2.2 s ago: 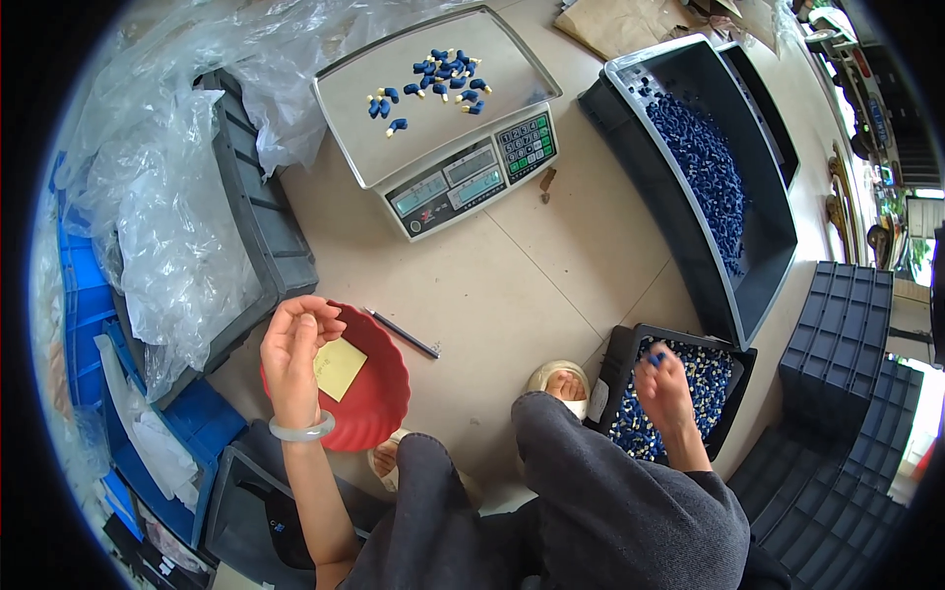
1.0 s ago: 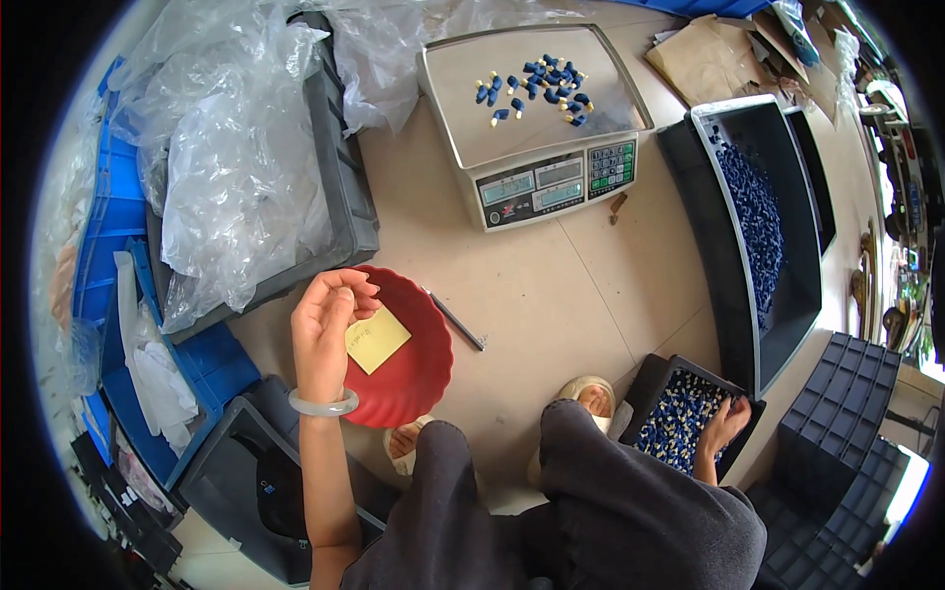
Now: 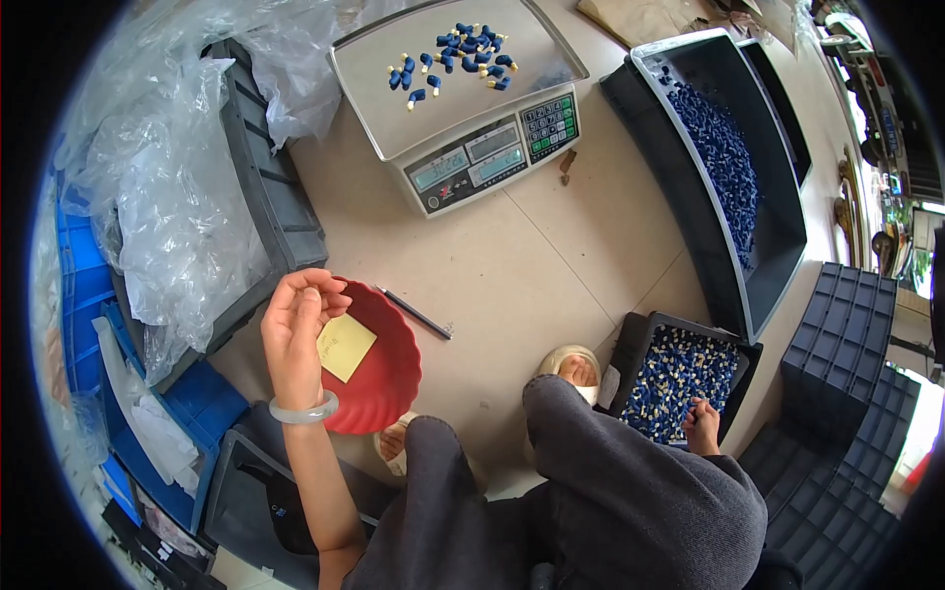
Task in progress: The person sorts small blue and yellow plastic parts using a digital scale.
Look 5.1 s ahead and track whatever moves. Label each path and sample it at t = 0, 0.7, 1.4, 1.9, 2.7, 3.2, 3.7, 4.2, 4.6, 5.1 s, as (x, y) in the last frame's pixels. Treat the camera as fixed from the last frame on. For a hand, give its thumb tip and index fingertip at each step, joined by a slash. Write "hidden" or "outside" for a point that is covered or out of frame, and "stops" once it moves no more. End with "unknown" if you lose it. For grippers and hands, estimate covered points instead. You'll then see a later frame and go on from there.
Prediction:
small bunch of blue and yellow parts: hidden (538, 261) (510, 117) hidden hidden hidden hidden hidden hidden hidden
small bunch of blue and yellow parts: hidden hidden hidden hidden hidden hidden hidden (688, 359) (528, 262) (482, 298)
left hand: (312, 285)/(328, 277) (305, 302)/(322, 291) (295, 304)/(312, 294) (289, 303)/(303, 293) (306, 285)/(322, 276) (306, 290)/(321, 279) unknown
right hand: (703, 396)/(694, 399) (570, 220)/(522, 238) (569, 83)/(486, 92) (729, 349)/(739, 348) (694, 391)/(693, 395) (691, 396)/(692, 390) (690, 393)/(691, 387) (699, 347)/(688, 347) (559, 226)/(510, 225) (459, 305)/(440, 272)

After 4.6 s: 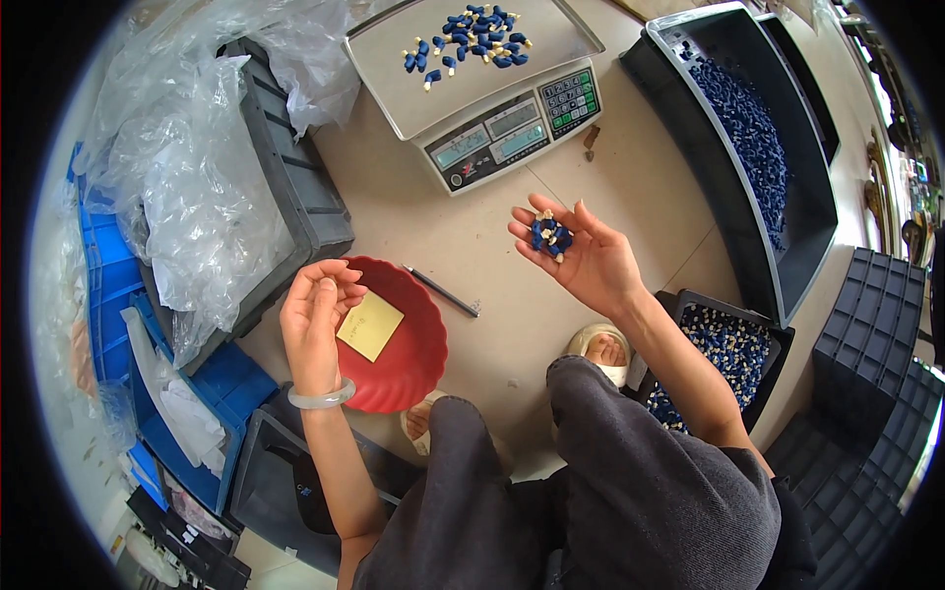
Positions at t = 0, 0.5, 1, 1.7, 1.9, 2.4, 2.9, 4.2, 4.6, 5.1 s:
small bunch of blue and yellow parts: (551, 236) (504, 273) (516, 240) hidden hidden hidden hidden hidden hidden hidden
a few blue and yellow parts: hidden (465, 272) (440, 272) (418, 286) (417, 282) (427, 278) (431, 278) (435, 240) stops
handful of blue and yellow parts: hidden hidden hidden hidden hidden hidden hidden hidden (722, 387) (768, 375)
left hand: (328, 276)/(344, 265) (438, 252)/(468, 232) (425, 262)/(448, 241) (400, 276)/(428, 254) (399, 272)/(426, 251) (405, 270)/(433, 251) (409, 269)/(439, 250) (384, 222)/(446, 207) (393, 223)/(451, 208) (384, 224)/(443, 210)
right hand: (582, 199)/(532, 199) (481, 280)/(462, 248) (563, 192)/(493, 196) (729, 236)/(723, 214) (749, 340)/(757, 336) (716, 365)/(732, 370) unknown

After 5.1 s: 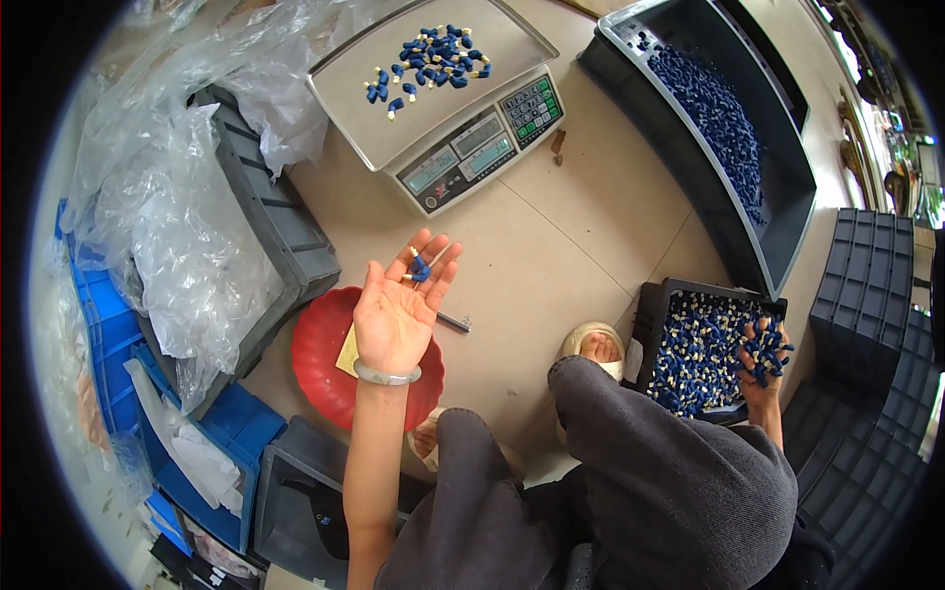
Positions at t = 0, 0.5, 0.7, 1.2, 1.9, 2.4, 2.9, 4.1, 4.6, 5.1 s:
a few blue and yellow parts: (418, 268) (384, 119) hidden hidden hidden hidden hidden hidden hidden hidden
handful of blue and yellow parts: (763, 351) (494, 49) (432, 50) hidden hidden hidden hidden hidden hidden hidden
handful of blue and yellow parts: hidden hidden hidden hidden hidden hidden (748, 354) (436, 40) hidden hidden
left hand: (369, 255)/(424, 235) (347, 93)/(396, 90) (341, 42)/(382, 53) (312, 238)/(362, 189) (332, 286)/(373, 247) (321, 292)/(357, 251) (333, 286)/(369, 248) (315, 317)/(347, 287) (324, 309)/(352, 284) unknown
right hand: (784, 335)/(764, 324) (473, 8)/(472, 35) (398, 33)/(420, 31) (745, 236)/(738, 222) (705, 315)/(725, 319) (728, 348)/(731, 348) (774, 322)/(758, 327) (431, 48)/(433, 20) (750, 341)/(761, 338) (690, 338)/(722, 335)

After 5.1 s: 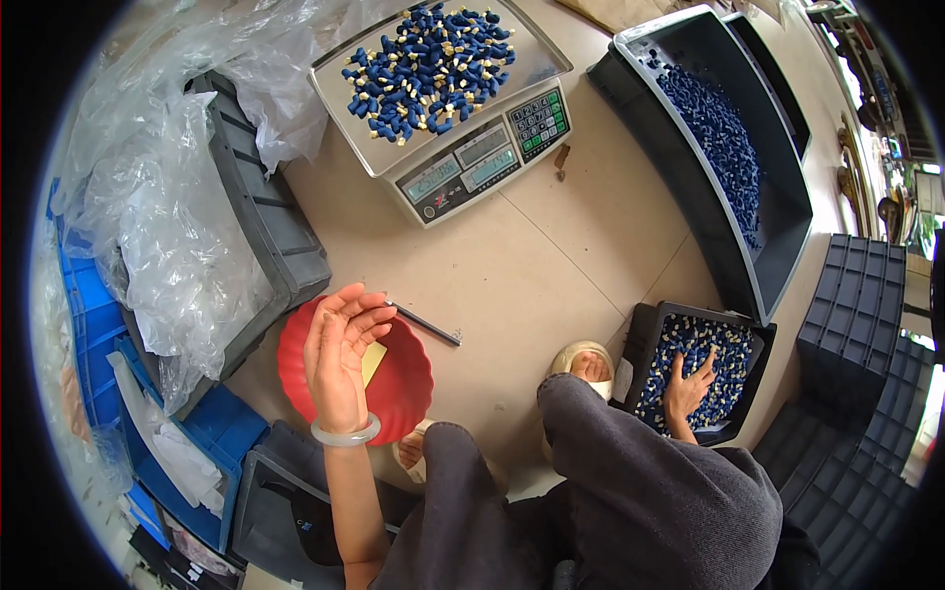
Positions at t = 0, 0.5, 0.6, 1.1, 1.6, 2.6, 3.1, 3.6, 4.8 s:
handful of blue and yellow parts: hidden hidden (709, 384) (749, 319) (456, 19) hidden hidden hidden hidden
handful of blue and yellow parts: hidden hidden hidden hidden hidden hidden hidden (704, 361) (683, 164)
right hand: (680, 357)/(712, 355) (699, 368)/(703, 370) (704, 372)/(706, 376) (762, 298)/(747, 300) (432, 18)/(460, 10) (754, 334)/(758, 330) (699, 340)/(718, 354) (697, 356)/(714, 353) (693, 102)/(663, 122)

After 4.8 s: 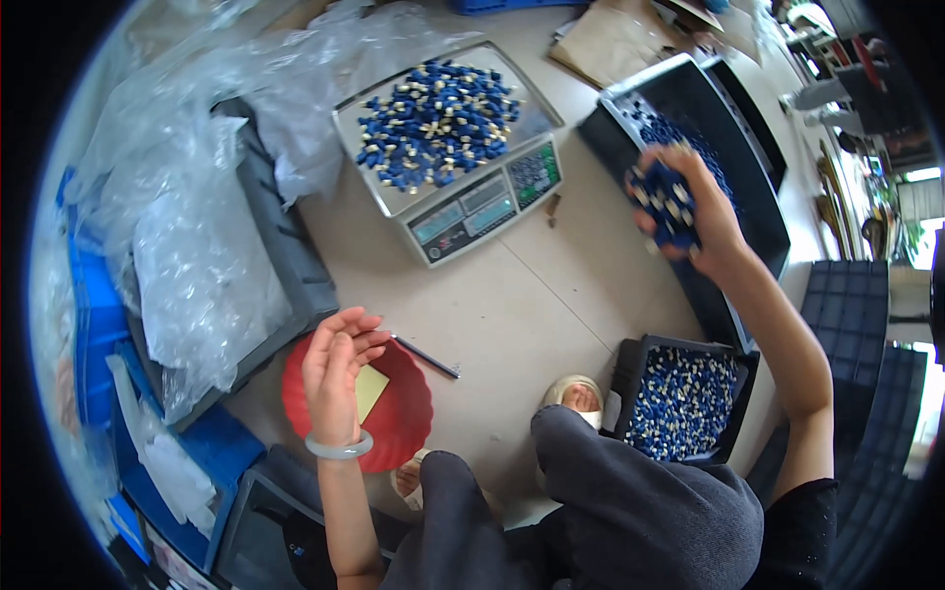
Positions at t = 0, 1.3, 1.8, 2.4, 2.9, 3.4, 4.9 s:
red scalloped bowl of toy figures: hidden hidden (877, 318) (877, 318) (719, 354) (725, 362) (702, 371)
right hand: (672, 150)/(647, 168) (478, 42)/(471, 48) (678, 302)/(673, 293) (659, 401)/(684, 405) (658, 413)/(679, 406) (650, 416)/(674, 415) (714, 426)/(724, 420)

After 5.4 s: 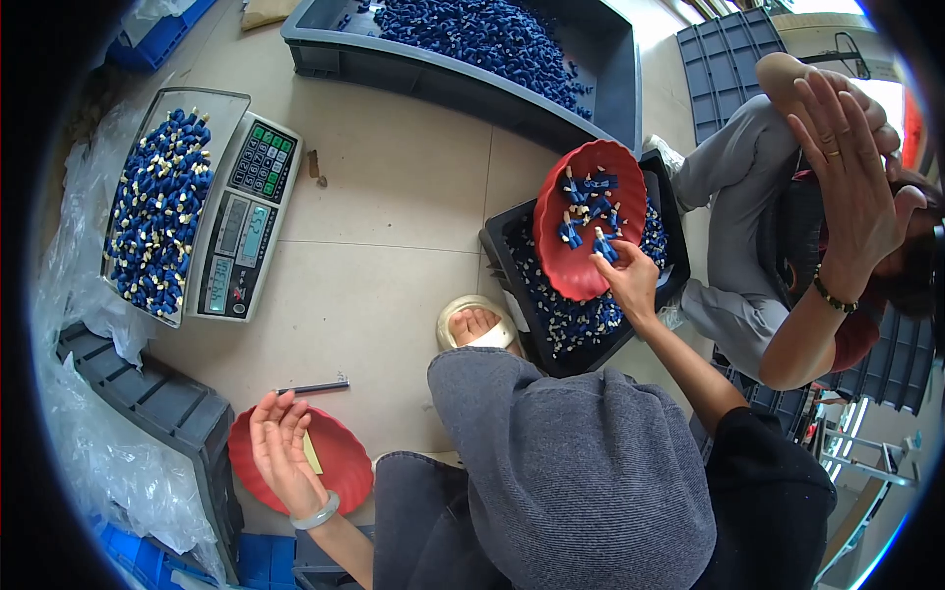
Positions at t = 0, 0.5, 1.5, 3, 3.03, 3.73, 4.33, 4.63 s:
blue toy figure: (605, 248) (263, 430) (254, 409) hidden hidden hidden hidden hidden
blue toy figure: hidden hidden hidden hidden hidden (418, 330) (379, 359) (369, 365)
blue toy figure: hidden hidden hidden hidden hidden (441, 322) (419, 318) (416, 305)
left hand: (270, 420)/(272, 393) (377, 366)/(366, 332) (346, 373)/(334, 347) (334, 374)/(335, 353) (332, 375)/(334, 353) (437, 342)/(413, 298) (393, 369)/(379, 329) (375, 371)/(369, 335)
right hand: (593, 259)/(609, 247) (393, 367)/(383, 332) (365, 338)/(355, 353) (598, 230)/(609, 207) (586, 222)/(597, 194) (452, 341)/(422, 303) (433, 296)/(405, 295) (427, 297)/(417, 312)

